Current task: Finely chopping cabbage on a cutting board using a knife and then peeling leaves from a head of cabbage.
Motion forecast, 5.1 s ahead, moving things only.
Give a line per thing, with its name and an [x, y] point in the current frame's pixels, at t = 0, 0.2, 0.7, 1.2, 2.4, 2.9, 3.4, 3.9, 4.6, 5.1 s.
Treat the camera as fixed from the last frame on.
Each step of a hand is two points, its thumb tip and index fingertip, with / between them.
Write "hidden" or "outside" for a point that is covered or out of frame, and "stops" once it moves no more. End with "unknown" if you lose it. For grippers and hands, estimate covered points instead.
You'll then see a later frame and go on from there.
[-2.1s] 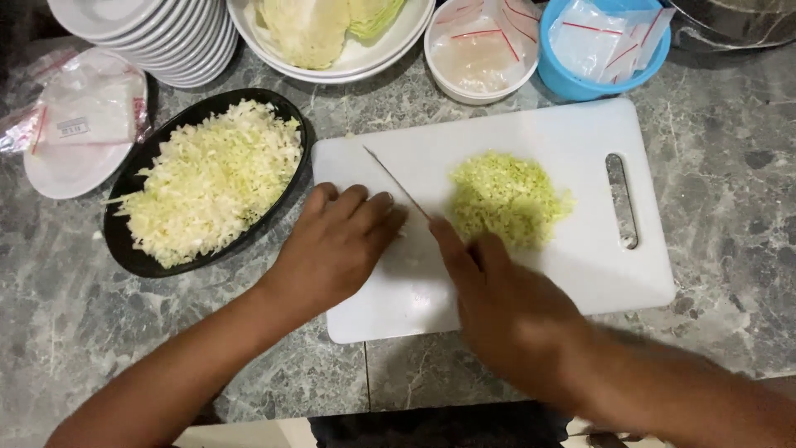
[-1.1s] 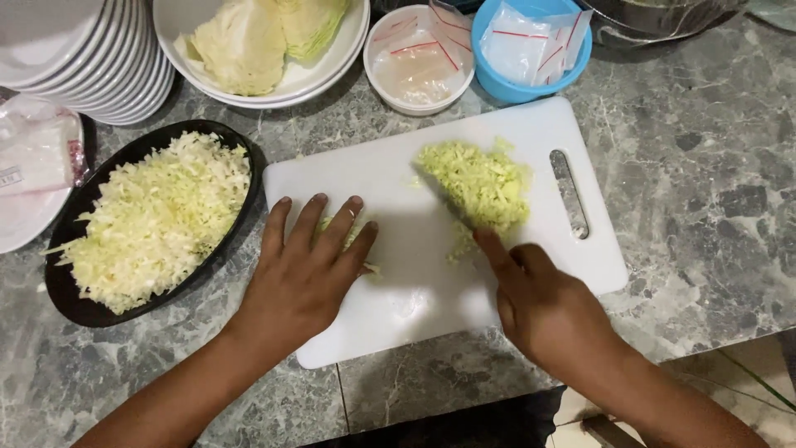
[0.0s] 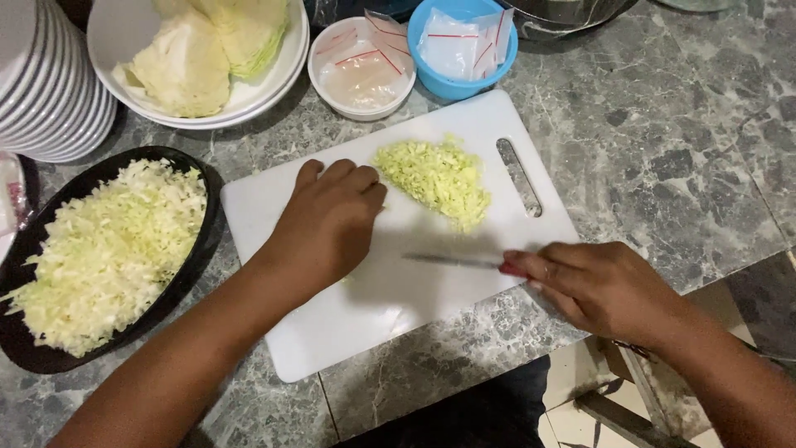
red-handled knife: [483, 264] [498, 253] [475, 222] [432, 121] [467, 123] [450, 227] [472, 221] [460, 239] [478, 227] [374, 217]
left hand: [337, 219]/[359, 224] [365, 212]/[372, 230] [352, 181]/[356, 174] [370, 209]/[365, 222] [338, 194]/[342, 216] [386, 195]/[399, 217] [401, 212]/[411, 191] [397, 241]/[407, 176] [354, 194]/[380, 173] [300, 277]/[276, 223]
right hand: [537, 280]/[506, 256] [550, 259]/[524, 246] [553, 276]/[500, 227] [484, 113]/[460, 103] [508, 130]/[493, 111] [499, 275]/[492, 234] [518, 275]/[515, 236] [500, 279]/[490, 251] [516, 281]/[514, 247] [421, 254]/[405, 215]

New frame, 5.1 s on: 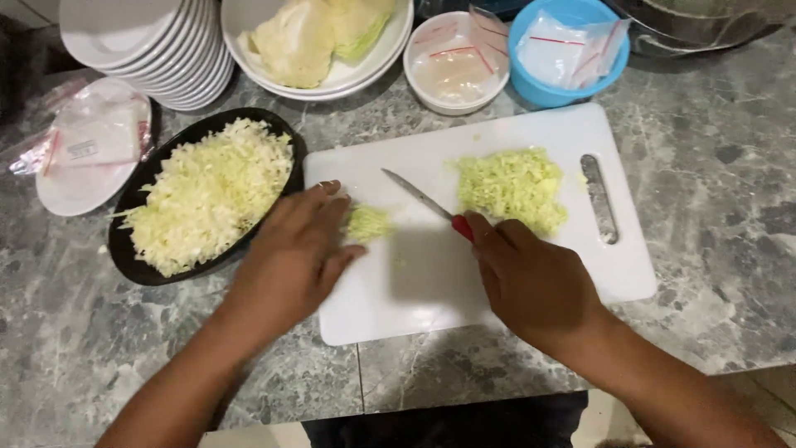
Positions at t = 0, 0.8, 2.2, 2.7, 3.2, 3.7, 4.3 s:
red-handled knife: [442, 212] [406, 233] [399, 260] [404, 259] [394, 264] [397, 268] [406, 258]
small bunch of cabbage strips: [366, 224] [356, 217] [376, 211] [376, 210] [367, 211] [367, 213] [361, 214]
left hand: [363, 253]/[351, 198] [380, 234]/[372, 212] [374, 231]/[375, 223] [372, 232]/[372, 223] [370, 231]/[370, 224] [369, 235]/[367, 224] [363, 238]/[367, 221]
right hand: [480, 258]/[472, 215] [448, 299]/[426, 248] [440, 346]/[413, 277] [440, 341]/[419, 275] [429, 349]/[402, 278] [442, 356]/[413, 285] [448, 338]/[421, 271]

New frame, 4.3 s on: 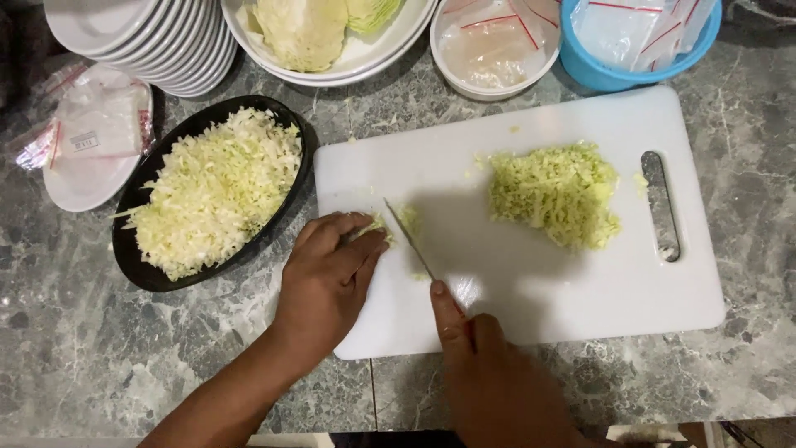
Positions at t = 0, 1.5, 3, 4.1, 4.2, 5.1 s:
red-handled knife: [427, 269] [410, 268] [406, 271] [408, 277] [405, 277] [421, 270]
right hand: [471, 359]/[443, 286] [456, 361]/[422, 284] [447, 356]/[415, 288] [456, 379]/[428, 299] [458, 371]/[424, 299] [467, 373]/[438, 291]

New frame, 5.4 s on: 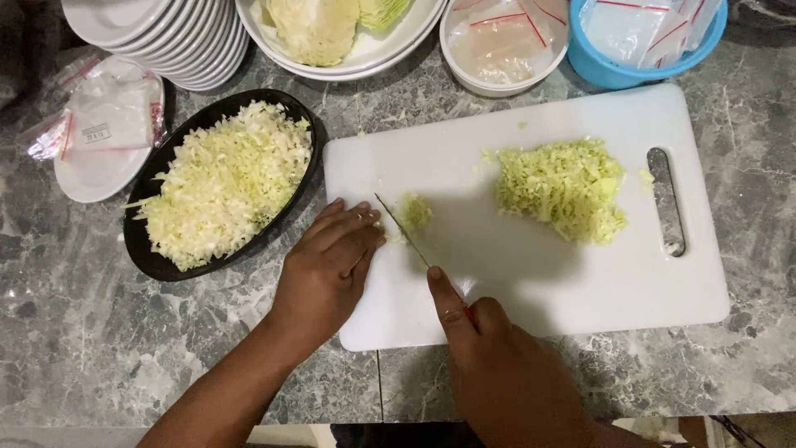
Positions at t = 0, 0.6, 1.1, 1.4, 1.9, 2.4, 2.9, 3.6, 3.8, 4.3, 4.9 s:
red-handled knife: [420, 255] [416, 263] [407, 257] [423, 259] [406, 262] [409, 271] [421, 260] [420, 260] [412, 275] [403, 262] [403, 268]
right hand: [472, 356]/[441, 278] [464, 361]/[435, 283] [459, 338]/[424, 277] [465, 355]/[445, 280] [454, 346]/[417, 280] [460, 369]/[426, 290] [465, 357]/[439, 281] [468, 359]/[440, 279] [461, 377]/[430, 296] [455, 343]/[418, 280] [457, 358]/[421, 289]

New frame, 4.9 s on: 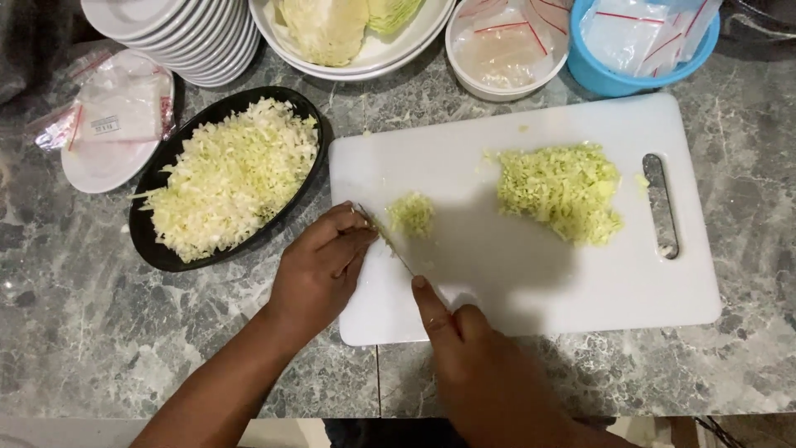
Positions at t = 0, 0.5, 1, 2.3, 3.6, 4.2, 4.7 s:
small bunch of cabbage strips: [376, 228] [376, 228] [375, 226] [374, 231] [369, 231] [367, 228] [359, 231]
left hand: [370, 247]/[372, 231] [373, 241]/[376, 235] [371, 239]/[373, 233] [366, 237]/[369, 231] [365, 238]/[368, 232] [358, 236]/[362, 222] [340, 228]/[357, 213]
right hand: [457, 355]/[423, 286] [457, 341]/[417, 273] [456, 364]/[422, 285] [451, 353]/[419, 288] [459, 336]/[423, 277] [451, 347]/[421, 284] [474, 353]/[435, 278]

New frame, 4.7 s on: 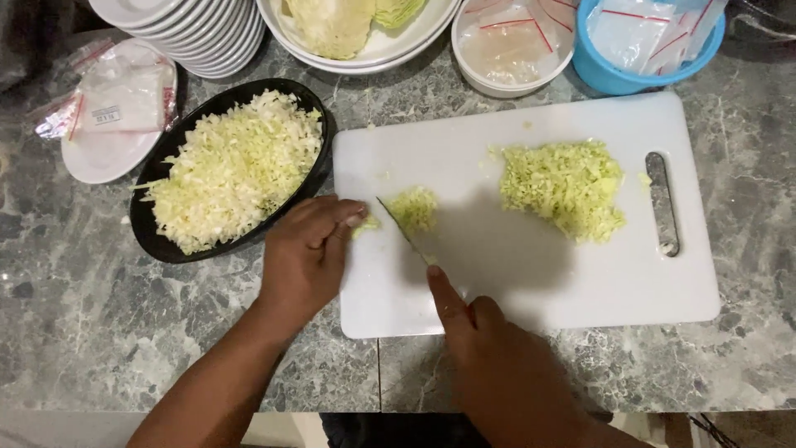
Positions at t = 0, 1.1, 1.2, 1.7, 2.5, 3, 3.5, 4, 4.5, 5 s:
red-handled knife: [420, 254] [414, 254] [414, 254] [411, 257] [410, 250] [414, 255] [414, 258] [410, 250] [406, 249] [402, 252]
small bunch of cabbage strips: [364, 225] [369, 228] [369, 229] [374, 232] [375, 227] stops
left hand: [346, 222]/[362, 207] [336, 250]/[372, 219] [341, 247]/[373, 220] [368, 241]/[374, 230] [370, 240]/[374, 228] [376, 236]/[378, 229] [376, 234]/[378, 228] [375, 236]/[376, 232] stops
right hand: [477, 350]/[438, 275] [455, 337]/[431, 269] [448, 333]/[432, 267] [456, 342]/[429, 274] [456, 340]/[429, 270] [468, 348]/[433, 275] [463, 353]/[436, 278] [458, 336]/[428, 269] [456, 326]/[424, 269] [460, 333]/[420, 272]

